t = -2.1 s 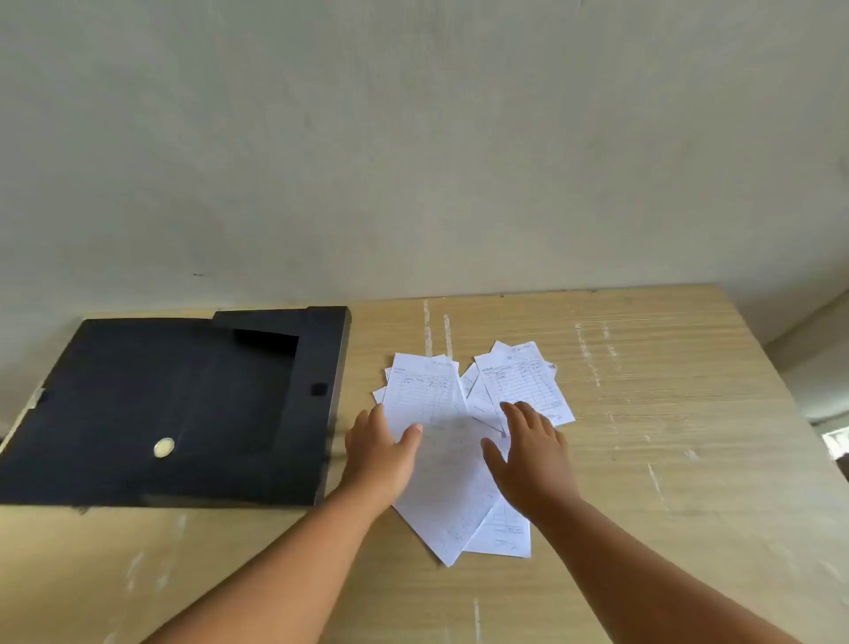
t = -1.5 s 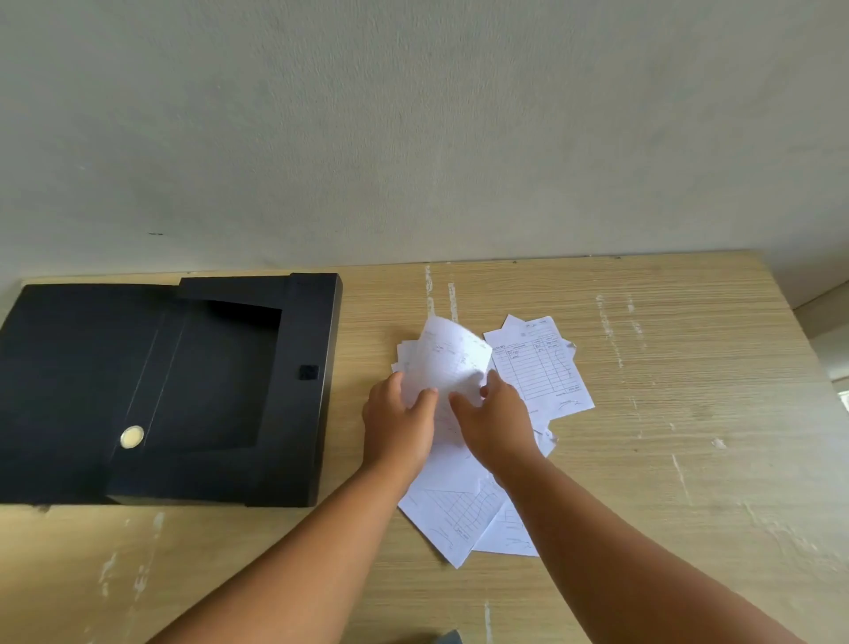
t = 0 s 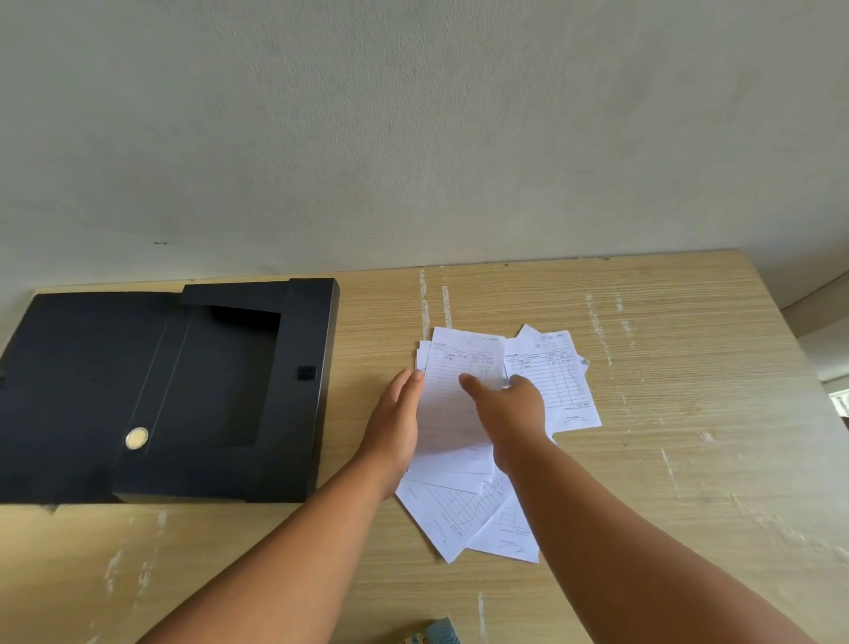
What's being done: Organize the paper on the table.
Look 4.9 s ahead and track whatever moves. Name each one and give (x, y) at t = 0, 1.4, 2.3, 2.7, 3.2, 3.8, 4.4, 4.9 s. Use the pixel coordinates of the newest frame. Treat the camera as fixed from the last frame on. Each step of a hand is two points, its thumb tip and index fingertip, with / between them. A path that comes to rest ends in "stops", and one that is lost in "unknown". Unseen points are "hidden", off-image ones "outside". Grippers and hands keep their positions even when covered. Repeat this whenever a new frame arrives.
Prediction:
stack of white paper receipts: (471, 432) (494, 415) (507, 434) (511, 429) (490, 420) (448, 442) (442, 442) (464, 453)
left hand: (421, 363)/(420, 360) (460, 368)/(435, 358) (526, 395)/(504, 374) (503, 395)/(507, 377) (438, 353)/(437, 393) (392, 385)/(419, 389) (396, 390)/(417, 395) (432, 479)/(426, 425)
right hand: (467, 376)/(490, 390) (543, 394)/(533, 383) (538, 382)/(561, 383) (556, 381)/(552, 384) (561, 375)/(551, 366) (453, 410)/(467, 402) (467, 431)/(460, 421) (494, 460)/(486, 459)

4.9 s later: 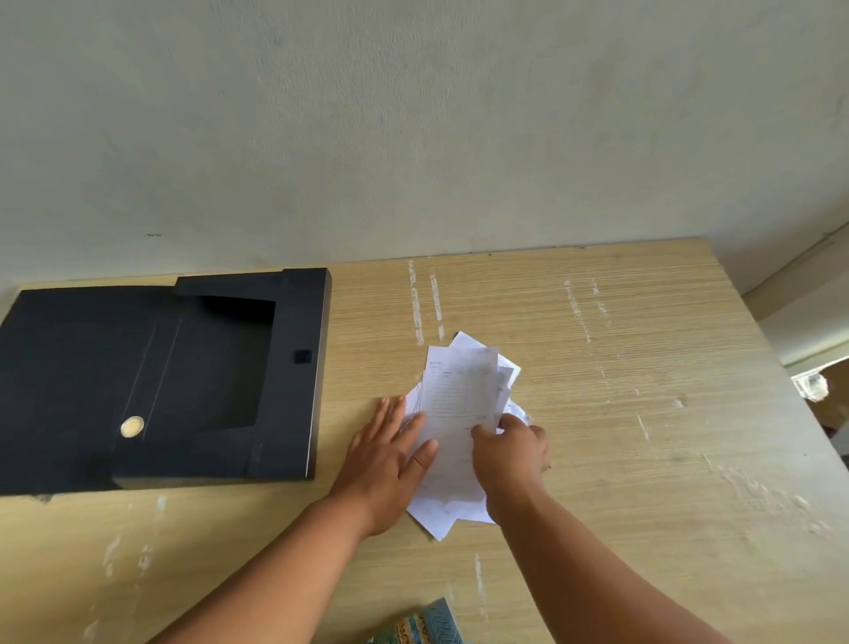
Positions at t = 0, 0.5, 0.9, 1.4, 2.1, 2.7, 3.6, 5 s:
stack of white paper receipts: (458, 425) (447, 422) (445, 419) (449, 400) (428, 444) (420, 432) (443, 359) (428, 336)
left hand: (430, 441)/(420, 402) (423, 430)/(413, 408) (412, 405)/(410, 396) (430, 398)/(426, 392) (401, 423)/(408, 442) (361, 388)/(412, 408) (423, 375)/(428, 369) (416, 351)/(415, 336)
right hand: (486, 429)/(478, 429) (465, 408)/(496, 377) (462, 414)/(455, 402) (467, 380)/(457, 372) (453, 430)/(460, 407) (432, 432)/(459, 406) (478, 375)/(475, 373) (486, 345)/(481, 352)

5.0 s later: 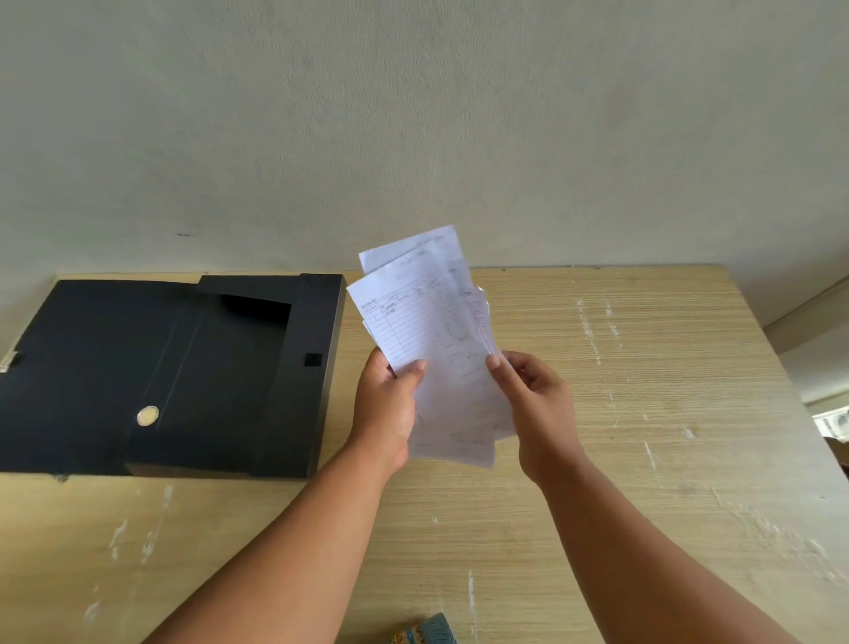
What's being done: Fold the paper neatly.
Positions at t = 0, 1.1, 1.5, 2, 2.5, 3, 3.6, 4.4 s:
stack of white paper receipts: (435, 348) (466, 444) (469, 453) (447, 425) (453, 399) (455, 397) (462, 408) (456, 409)
left hand: (422, 362)/(422, 347) (396, 384)/(417, 409) (427, 419)/(421, 425) (416, 413)/(408, 409) (413, 390)/(407, 379) (419, 386)/(403, 368) (437, 369)/(417, 386) (400, 383)/(403, 366)
right hand: (492, 361)/(487, 367) (508, 434)/(506, 426) (531, 379)/(508, 418) (492, 411)/(487, 417) (494, 406)/(497, 396) (496, 399)/(501, 388) (507, 371)/(506, 377) (520, 393)/(493, 402)

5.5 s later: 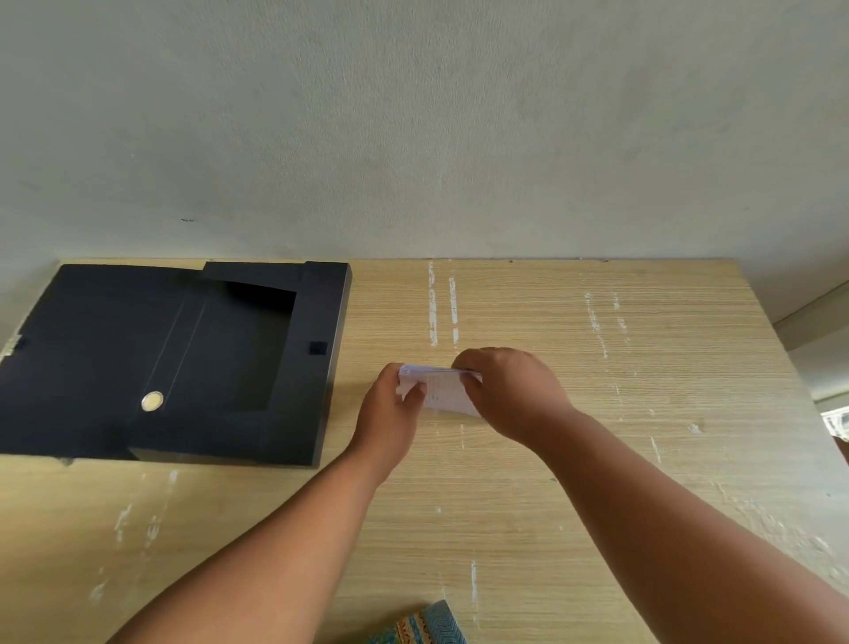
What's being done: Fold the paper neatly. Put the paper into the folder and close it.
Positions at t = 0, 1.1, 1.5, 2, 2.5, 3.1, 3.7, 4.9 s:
stack of white paper receipts: (447, 389) (463, 379) (461, 377) (460, 372) (461, 380) (459, 382) (341, 362) (260, 361)
left hand: (419, 380)/(422, 376) (442, 380)/(444, 365) (442, 395)/(438, 358) (431, 390)/(397, 316) (428, 394)/(391, 323) (414, 387)/(422, 379) (294, 374)/(299, 366) (222, 371)/(227, 376)
right hand: (465, 368)/(454, 369) (493, 395)/(490, 386) (476, 405)/(493, 372) (483, 395)/(533, 334) (490, 397)/(536, 343) (501, 396)/(493, 389) (378, 363)/(377, 363) (297, 380)/(335, 344)

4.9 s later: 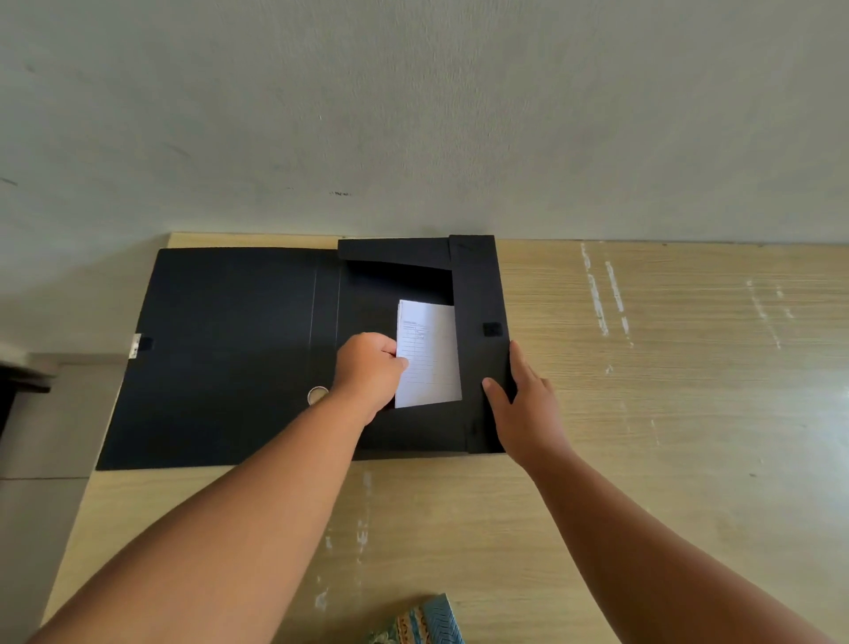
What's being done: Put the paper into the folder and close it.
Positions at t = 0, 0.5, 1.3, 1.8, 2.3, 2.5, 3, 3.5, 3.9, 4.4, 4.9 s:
black box folder: (318, 351) (318, 351) (318, 351) (318, 351) (318, 351) (318, 351) (336, 350) (325, 346) (354, 343) (430, 326) (442, 347)
left hand: (396, 365)/(399, 370) (429, 331)/(438, 355) (426, 314)/(419, 328) (403, 328)/(400, 328) (164, 428)/(135, 432) (138, 426)/(118, 424) (150, 409)/(138, 420) (73, 400)/(93, 421) (38, 346)/(203, 318) (440, 361)/(425, 338) (440, 381)/(406, 338)
right hand: (490, 377)/(518, 337) (490, 376)/(518, 336) (489, 377)/(516, 337) (472, 372)/(505, 327) (220, 459)/(234, 402) (215, 460)/(242, 395) (199, 470)/(233, 393) (192, 437)/(235, 388) (181, 288)/(209, 342) (502, 331)/(509, 353) (515, 362)/(533, 315)

